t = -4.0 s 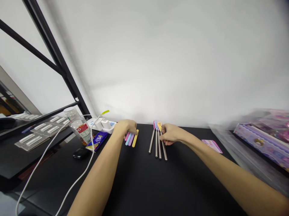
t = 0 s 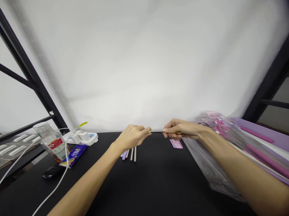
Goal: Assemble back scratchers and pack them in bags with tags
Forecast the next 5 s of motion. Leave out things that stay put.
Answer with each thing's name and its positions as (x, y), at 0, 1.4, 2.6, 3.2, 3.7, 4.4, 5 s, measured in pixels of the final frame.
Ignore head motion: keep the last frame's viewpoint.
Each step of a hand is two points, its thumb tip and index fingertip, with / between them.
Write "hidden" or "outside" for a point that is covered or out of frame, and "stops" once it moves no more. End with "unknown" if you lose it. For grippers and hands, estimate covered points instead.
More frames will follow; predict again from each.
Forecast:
metal rod with yellow claw: (163, 132) (161, 132) (158, 124) (151, 125) (161, 127) (154, 132) (157, 128)
yellow handle grip: (149, 132) hidden (89, 119) (97, 122) hidden hidden (115, 126)
left hand: (150, 134)/(149, 132) (145, 134)/(145, 133) (135, 123)/(130, 124) (143, 124)/(139, 128) (144, 127)/(141, 131) (150, 135)/(147, 134) (133, 127)/(132, 129)
right hand: (163, 133)/(167, 140) (164, 137)/(171, 142) (169, 124)/(178, 131) (165, 127)/(169, 131) (168, 127)/(172, 130) (153, 135)/(156, 140) (163, 127)/(169, 132)

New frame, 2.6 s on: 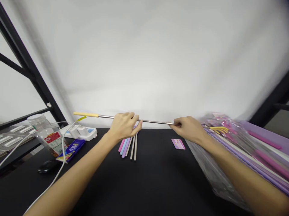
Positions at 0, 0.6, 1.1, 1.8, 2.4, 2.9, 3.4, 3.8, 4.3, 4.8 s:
metal rod with yellow claw: (160, 122) (154, 124) (164, 126) (155, 131) (159, 127) (154, 125) (158, 124) (167, 127) (160, 128) (158, 124)
yellow handle grip: (86, 114) (93, 118) hidden hidden (113, 123) (84, 120) (99, 120) (131, 122) (151, 127) (107, 123)
left hand: (136, 120)/(131, 121) (145, 122)/(140, 126) (145, 125)/(142, 129) (152, 134)/(148, 133) (134, 125)/(132, 126) (138, 124)/(136, 126) (135, 123)/(133, 123) (127, 123)/(128, 123) (145, 128)/(145, 129) (135, 123)/(135, 124)
right hand: (172, 123)/(181, 131) (168, 126)/(171, 131) (171, 126)/(174, 129) (154, 134)/(158, 139) (165, 126)/(171, 131) (173, 123)/(180, 130) (178, 123)/(182, 128) (178, 127)/(181, 132) (159, 129)/(161, 131) (172, 126)/(178, 130)

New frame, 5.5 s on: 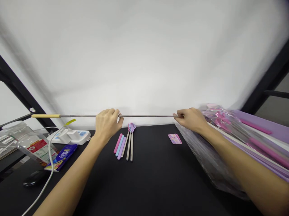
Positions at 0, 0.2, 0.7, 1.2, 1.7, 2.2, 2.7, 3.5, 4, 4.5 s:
metal rod with yellow claw: (142, 116) (146, 122) (154, 124) (157, 125) (151, 121) (147, 120) (145, 122) (157, 123) (162, 124) (166, 124)
yellow handle grip: (46, 116) (64, 123) (115, 127) (145, 126) (106, 124) (69, 121) (77, 123) (149, 124) (146, 126) (149, 130)
left hand: (117, 114)/(116, 116) (139, 124)/(137, 126) (134, 123)/(136, 124) (136, 126)/(140, 128) (134, 124)/(134, 123) (136, 123)/(138, 119) (140, 127)/(143, 120) (143, 128)/(146, 126) (146, 128)/(146, 127) (153, 132)/(152, 133)
right hand: (177, 116)/(185, 121) (166, 121)/(171, 126) (168, 121)/(174, 125) (155, 125)/(161, 130) (158, 119)/(170, 127) (162, 119)/(175, 127) (162, 122)/(169, 128) (161, 124)/(164, 129) (177, 117)/(182, 123) (186, 129)/(189, 131)

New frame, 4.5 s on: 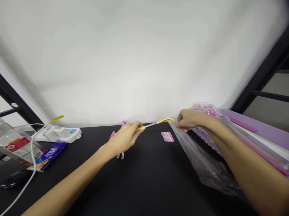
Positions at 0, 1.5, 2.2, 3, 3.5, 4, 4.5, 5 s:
metal rod with yellow claw: (158, 122) (156, 110) (148, 127) (143, 127) (125, 119) (117, 115) (116, 115) (123, 118)
yellow handle grip: (140, 128) (177, 134) (180, 133) (172, 137) (150, 127) (141, 127) (139, 126) (148, 134)
clear plastic sleeve bag: (190, 147) (130, 124) (119, 125) (126, 124) (118, 119) (130, 123) (128, 122) (135, 127)
left hand: (144, 131)/(144, 132) (133, 124)/(128, 112) (132, 121)/(128, 123) (143, 127)/(140, 126) (132, 120)/(130, 121) (149, 135)/(146, 129) (144, 133)/(141, 121) (146, 131)/(146, 125)
right hand: (178, 128)/(181, 130) (153, 129)/(155, 125) (159, 134)/(151, 129) (152, 131)/(151, 129) (161, 135)/(160, 130) (151, 139)/(153, 126) (154, 134)/(152, 133) (152, 134)/(151, 135)

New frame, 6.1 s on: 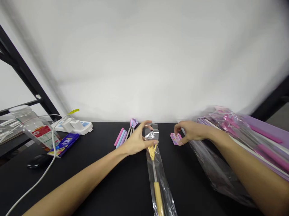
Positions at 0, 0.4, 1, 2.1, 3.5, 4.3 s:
metal rod with yellow claw: (153, 161) (156, 169) (155, 168) (156, 168) (156, 168) (154, 164)
yellow handle grip: (159, 200) (160, 205) (159, 203) (159, 201) (158, 202) (150, 200)
pink paper tag: (176, 139) (178, 139) (178, 134) (168, 133) (162, 132) (161, 129)
left hand: (158, 143)/(153, 123) (162, 151)/(160, 129) (162, 150)/(159, 129) (162, 150)/(155, 141) (163, 150)/(159, 132) (166, 147)/(162, 148)
right hand: (180, 144)/(176, 135) (180, 143)/(179, 133) (178, 133)/(181, 131) (168, 135)/(167, 129) (159, 133)/(160, 135) (158, 130)/(160, 132)

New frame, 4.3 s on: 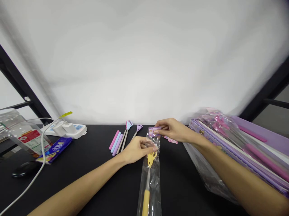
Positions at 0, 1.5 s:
pink paper tag: (154, 132) (152, 137)
left hand: (161, 150)/(157, 151) (160, 147)/(157, 142)

